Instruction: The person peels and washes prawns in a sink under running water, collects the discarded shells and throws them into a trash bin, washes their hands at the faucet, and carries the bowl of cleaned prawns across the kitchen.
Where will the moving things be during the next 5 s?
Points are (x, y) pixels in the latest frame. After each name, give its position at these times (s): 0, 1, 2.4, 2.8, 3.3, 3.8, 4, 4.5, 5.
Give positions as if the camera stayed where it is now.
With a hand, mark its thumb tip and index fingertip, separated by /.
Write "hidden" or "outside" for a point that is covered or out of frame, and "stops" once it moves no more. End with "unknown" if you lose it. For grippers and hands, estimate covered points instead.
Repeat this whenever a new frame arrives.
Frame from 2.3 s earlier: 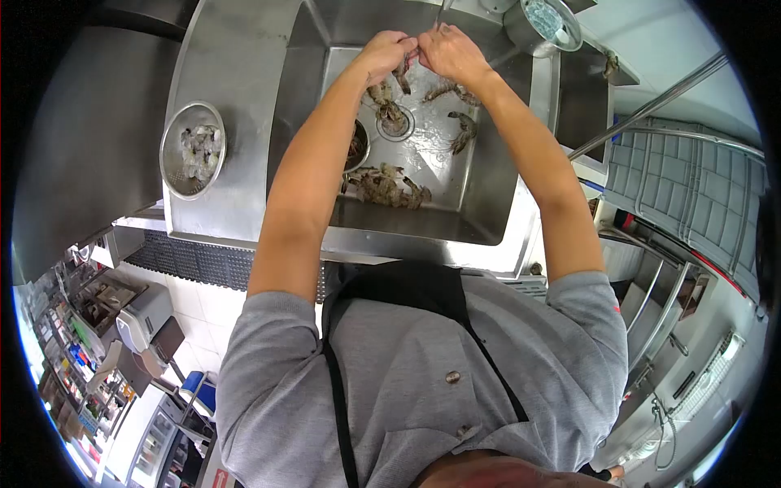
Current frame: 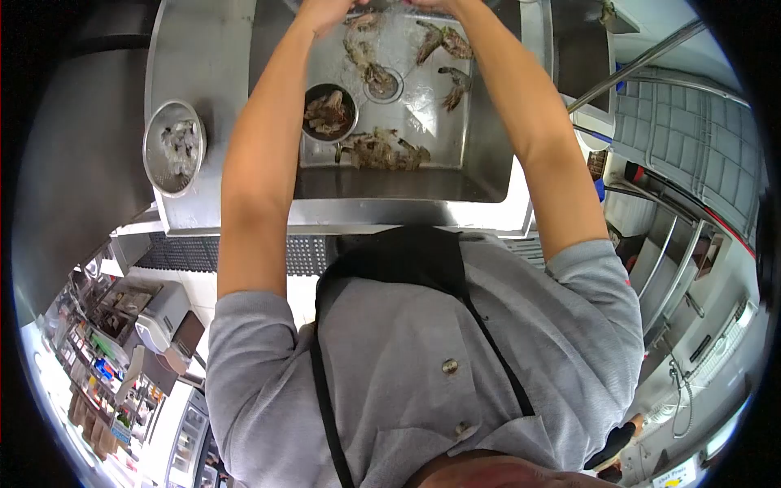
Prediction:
raw prawn: hidden outside outside (399, 2) (384, 18) (390, 7) (397, 8) outside hidden
left hand: outside outside outside (392, 6)/(380, 5) (382, 19)/(378, 17) (398, 0)/(397, 5) (400, 6)/(401, 9) outside outside
right hand: outside outside outside (415, 4)/outside (436, 81)/(441, 78) (407, 52)/(408, 47) (426, 33)/(425, 27) (423, 7)/(431, 6) (412, 35)/(409, 39)

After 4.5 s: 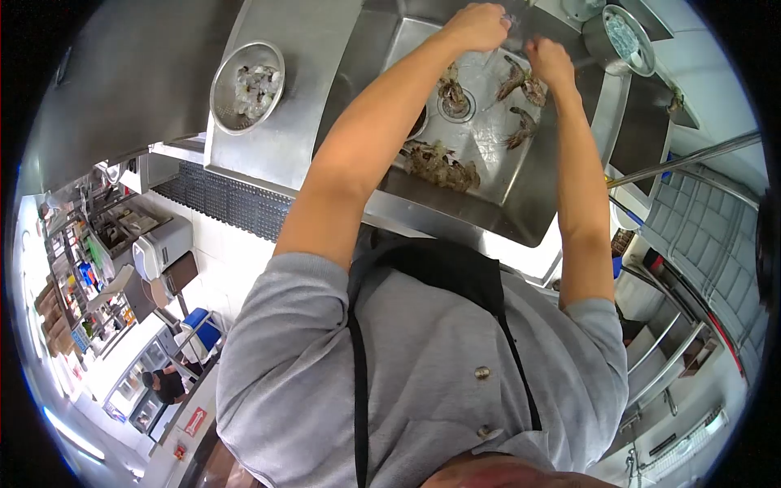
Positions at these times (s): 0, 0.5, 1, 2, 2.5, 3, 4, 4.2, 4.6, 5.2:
raw prawn: (455, 100) (455, 100) (451, 94) (466, 101) (454, 96) (442, 50) hidden hidden (500, 40) (499, 36)
left hand: (506, 21)/(502, 20) outside (235, 82)/(218, 81) (462, 106)/(458, 104) (465, 90)/(460, 99) (443, 69)/(449, 60) unknown
right hand: (525, 49)/(530, 50) (504, 69)/(500, 72) (455, 97)/(462, 84) (488, 108)/(492, 93) (465, 101)/(475, 89) (451, 120)/(468, 131) unknown

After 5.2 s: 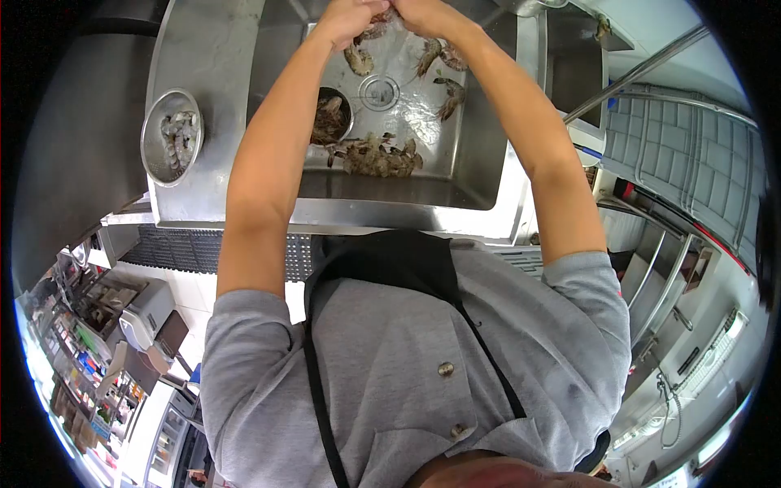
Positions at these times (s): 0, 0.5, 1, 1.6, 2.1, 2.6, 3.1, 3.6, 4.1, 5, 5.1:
raw prawn: (388, 11) (387, 3) (384, 10) (384, 3) outside outside (408, 6) (377, 16) (405, 5) (161, 98) (148, 121)
left hand: (385, 3)/outside outside outside outside outside (400, 6)/outside (405, 13)/(398, 9) (376, 22)/(374, 22) outside (160, 83)/(157, 83) (151, 107)/(143, 107)
right hand: (394, 11)/(396, 8) (396, 2)/(395, 2) (392, 3)/outside (401, 5)/outside (398, 4)/outside (405, 8)/(413, 3) (422, 13)/(429, 10) (446, 64)/(445, 61) outside (358, 62)/(355, 60) (352, 63)/(348, 58)

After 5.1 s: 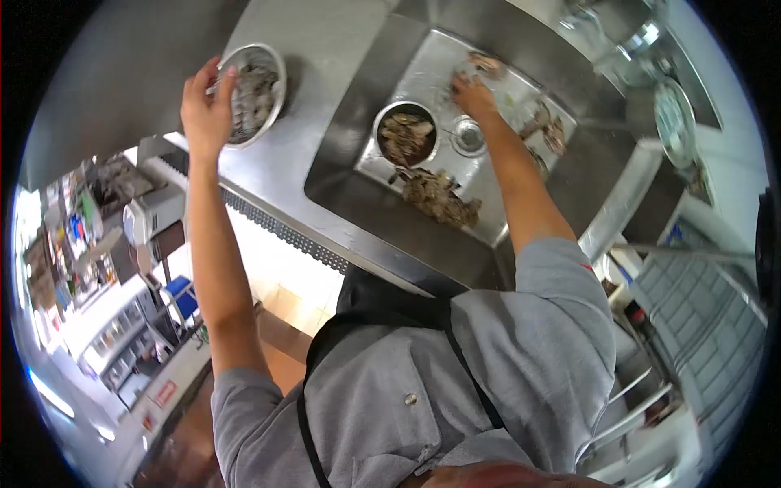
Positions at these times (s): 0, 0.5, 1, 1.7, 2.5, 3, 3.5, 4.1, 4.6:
raw prawn: (461, 85) (491, 109) (505, 119) (518, 122) (547, 103) hidden hidden (352, 121) (348, 140)
left hand: (232, 68)/(224, 60) (316, 117)/(315, 98) (516, 115)/(512, 97) (530, 85)/(523, 78) (550, 72)/(553, 73) unknown
right hand: (460, 98)/(459, 89) (486, 102)/(498, 102) (519, 120)/(521, 106) (524, 104)/(540, 107) (571, 101)/(569, 98) unknown

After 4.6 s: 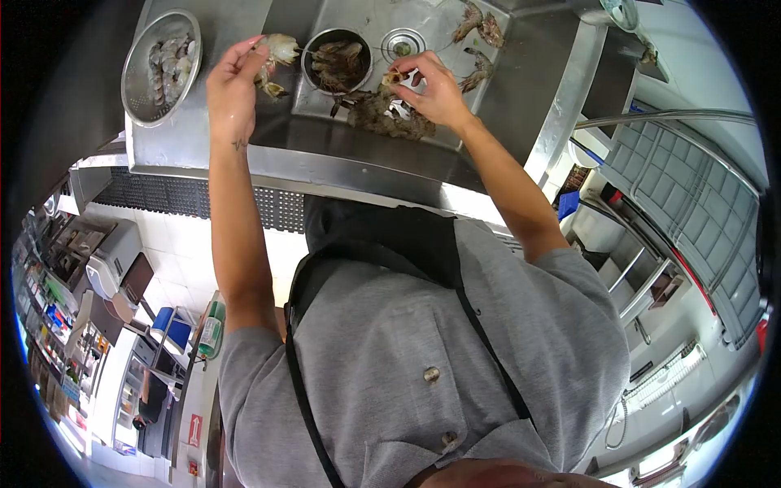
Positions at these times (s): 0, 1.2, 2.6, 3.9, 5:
raw prawn: (278, 52) (269, 102) (281, 83) outside outside
prawn head: (393, 79) (349, 33) hidden hidden hidden
prawn head: hidden (357, 102) (358, 79) hidden hidden
left hand: (264, 48)/(264, 38) (256, 97)/(257, 89) (264, 74)/(271, 64) outside outside
right hand: (394, 88)/(400, 70) (356, 106)/(353, 95) (371, 64)/(362, 67) outside outside

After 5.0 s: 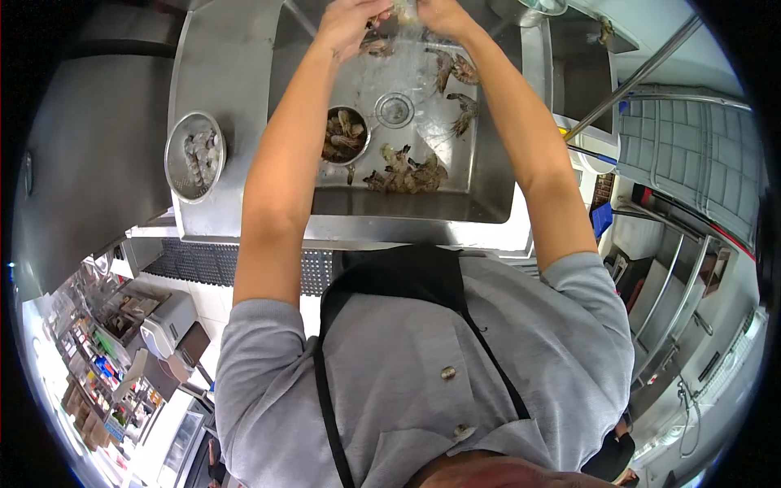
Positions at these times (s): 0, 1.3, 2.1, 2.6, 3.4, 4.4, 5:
raw prawn: (403, 11) (391, 25) (375, 66) (401, 46) (295, 32) hidden hidden
raw prawn: (465, 70) (465, 70) (465, 70) (465, 70) (463, 67) (384, 71) (396, 62)
left hand: outside/(395, 1) (382, 26)/(391, 23) (380, 70)/(378, 65) (400, 41)/(406, 46) (311, 27)/(306, 25) (370, 57)/(368, 48) (394, 48)/(392, 52)
right hand: (405, 5)/(400, 2) (414, 21)/(415, 20) (450, 92)/(455, 94) (401, 60)/(404, 47) (458, 76)/(459, 73) (400, 70)/(391, 54) (404, 56)/(406, 44)

